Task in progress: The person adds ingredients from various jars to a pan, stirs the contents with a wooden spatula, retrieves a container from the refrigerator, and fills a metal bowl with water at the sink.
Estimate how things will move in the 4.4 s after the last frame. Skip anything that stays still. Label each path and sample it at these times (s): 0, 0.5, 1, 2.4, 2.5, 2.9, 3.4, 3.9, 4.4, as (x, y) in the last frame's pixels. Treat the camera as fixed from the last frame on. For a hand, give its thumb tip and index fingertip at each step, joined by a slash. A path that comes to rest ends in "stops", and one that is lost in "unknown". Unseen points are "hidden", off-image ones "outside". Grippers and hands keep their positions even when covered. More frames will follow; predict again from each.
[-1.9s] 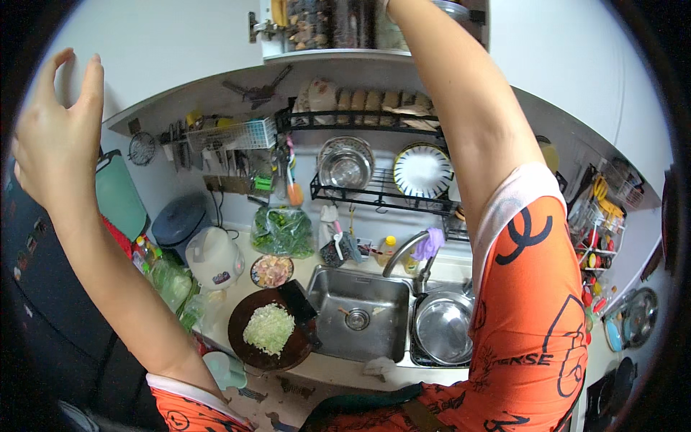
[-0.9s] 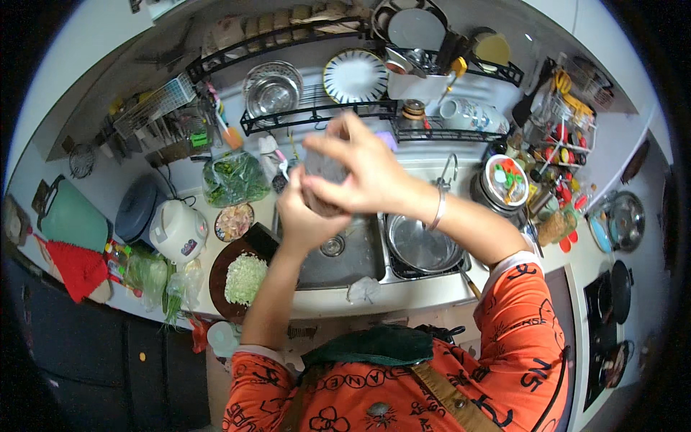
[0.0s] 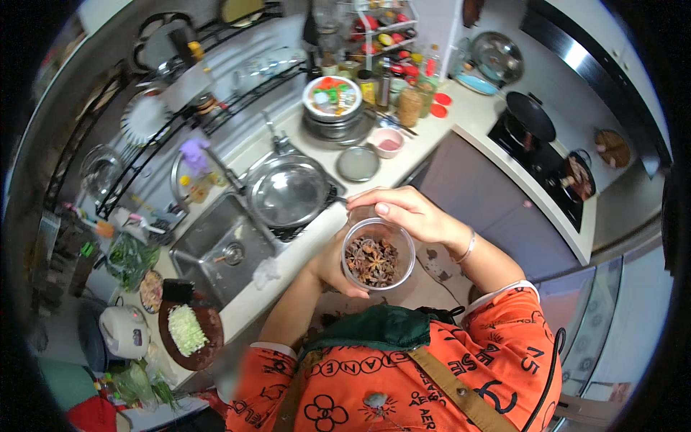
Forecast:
clear jar of star anise: (376, 259) (503, 233) (543, 205) (513, 194) (514, 201) (396, 286) (231, 241) (210, 253) (150, 217)
clear plastic lid: (369, 213) (508, 207) (549, 188) (517, 156) (509, 159) (403, 244) (217, 221) (175, 205) (141, 187)
left hand: (363, 299)/(384, 229) (499, 257)/(515, 210) (536, 218)/(553, 190) (522, 209)/(511, 175) (521, 217)/(506, 178) (405, 305)/(376, 251) (251, 234)/(207, 236) (196, 263)/(230, 213) (176, 195)/(148, 193)
right hand: (376, 209)/(355, 211) (516, 241)/(517, 229) (550, 210)/(552, 204) (529, 149)/(505, 142) (520, 148)/(497, 142) (432, 246)/(395, 255) (208, 227)/(196, 216) (200, 217)/(178, 225) (137, 200)/(125, 189)

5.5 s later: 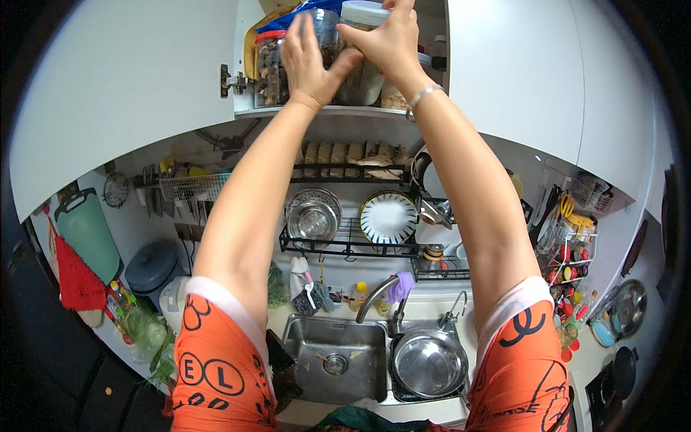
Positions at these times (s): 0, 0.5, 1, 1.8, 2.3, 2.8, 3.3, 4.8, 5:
clear jar of star anise: (322, 49) (304, 73) stops
glass jar of bay leaves: (361, 65) (423, 293) outside hidden hidden hidden hidden outside outside
pale blue-white jar lid: (365, 13) (437, 265) outside hidden hidden hidden hidden (596, 417) (579, 420)
left hand: (358, 56)/(306, 13) (445, 327)/(441, 270) outside unknown
right hand: (343, 25)/(387, 3) (409, 277)/(438, 239) outside/(579, 417) unknown

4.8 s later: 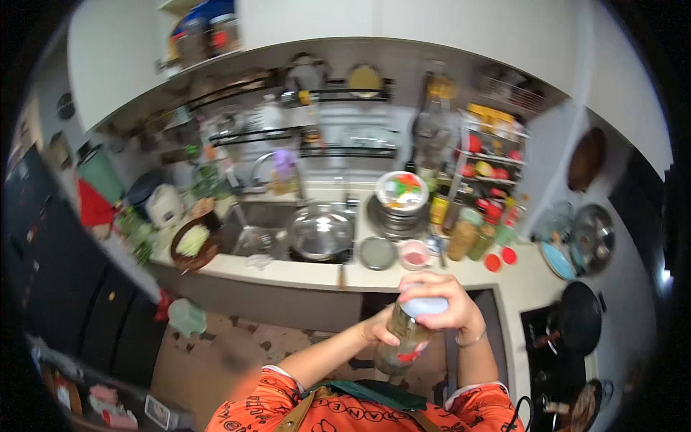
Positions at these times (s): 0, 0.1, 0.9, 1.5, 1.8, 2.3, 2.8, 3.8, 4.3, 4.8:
glass jar of bay leaves: (404, 339) (321, 303) (224, 202) (199, 118) (187, 52) (210, 38) (205, 44) (223, 43) (188, 56) hidden
pale blue-white jar lid: (424, 306) (336, 257) (226, 182) (208, 95) hidden hidden hidden hidden hidden hidden
cinnamon jar with red label: hidden hidden hidden hidden hidden hidden hidden hidden (217, 115) (322, 272)
white jar lid: hidden hidden hidden hidden hidden hidden hidden hidden (214, 77) (330, 257)
left hand: (396, 344)/(430, 318) (323, 308)/(355, 283) (239, 212)/(233, 195) (211, 124)/(214, 108) (201, 54)/(180, 44) (201, 25)/(194, 24) (194, 28)/(195, 26) (222, 21)/(196, 23) (233, 106)/(236, 76) (322, 302)/(352, 275)
right hand: (420, 324)/(405, 302) (335, 276)/(318, 253) (234, 191)/(227, 175) (203, 100)/(209, 78) (174, 37)/(184, 29) (221, 17)/(226, 10) (214, 22)/outside outside (207, 88)/(222, 65) (321, 258)/(341, 246)

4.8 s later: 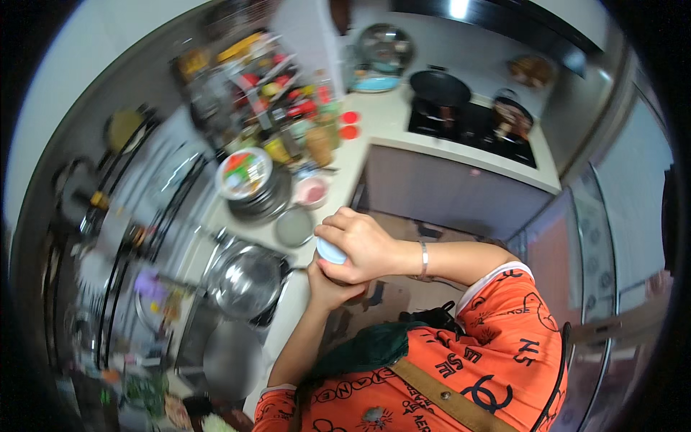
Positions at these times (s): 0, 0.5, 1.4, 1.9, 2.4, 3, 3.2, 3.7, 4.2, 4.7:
cinnamon jar with red label: (337, 270) (484, 203) (505, 126) (514, 117) (516, 120) (515, 117) (515, 117) (513, 118) (505, 122) (505, 119)
white jar lid: (331, 249) (496, 189) (522, 116) (522, 107) (522, 108) (518, 105) (516, 105) (511, 104) (503, 108) (504, 106)
left hand: (367, 282)/(343, 242) (486, 224)/(489, 191) (499, 138)/(513, 118) (510, 131)/(519, 106) (513, 134)/(520, 110) (518, 130)/(518, 105) (517, 129)/(516, 105) (517, 131)/(510, 104) (508, 135)/(501, 110) (511, 131)/(507, 106)
right hand: (329, 261)/(323, 231) (497, 196)/(489, 178) (526, 130)/(521, 108) (529, 114)/(528, 108) (529, 114)/(530, 110) (522, 113)/(522, 110) (521, 116)/(521, 113) (529, 109)/(530, 108) (526, 109)/(527, 109) (514, 112)/(515, 110)

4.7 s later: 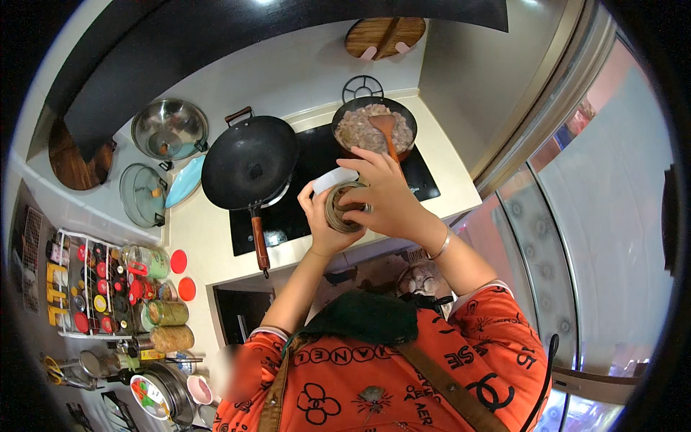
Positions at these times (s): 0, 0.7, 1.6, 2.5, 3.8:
cinnamon jar with red label: (345, 208) (347, 205) (299, 282) outside hidden
white jar lid: (335, 179) (331, 178) (268, 279) outside hidden
left hand: (365, 218)/(339, 185) (362, 221)/(332, 186) (325, 298)/(282, 263) outside unknown
right hand: (353, 213)/(355, 207) (392, 131)/(393, 130) (288, 252)/(266, 272) outside unknown

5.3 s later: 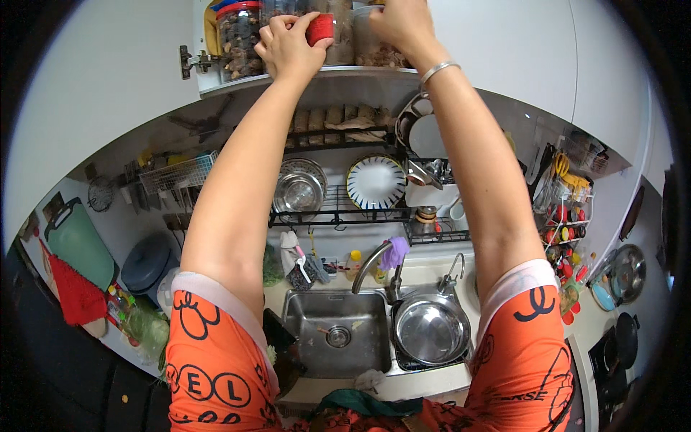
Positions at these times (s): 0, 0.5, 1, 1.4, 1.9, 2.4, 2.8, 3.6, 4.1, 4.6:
small clear spice jar: hidden (421, 50) (427, 53) (464, 51) (482, 332) outside outside (581, 427) (576, 422) (593, 422)
black jar lid: hidden (420, 18) (433, 21) (473, 24) (508, 321) outside outside (590, 412) (588, 411) (605, 409)
white cabinet door: (502, 49) (535, 62) (603, 103) (630, 129) (646, 132) (646, 132) (646, 132) (646, 132) hidden hidden
left hand: (327, 40)/(315, 16) (328, 39)/(309, 14) (424, 32)/outside (441, 39)/(436, 2) (487, 338)/(496, 313) outside/(487, 427) outside outside/(596, 418) (582, 426)/(593, 416) unknown
right hand: (379, 9)/outside (499, 26)/outside unknown

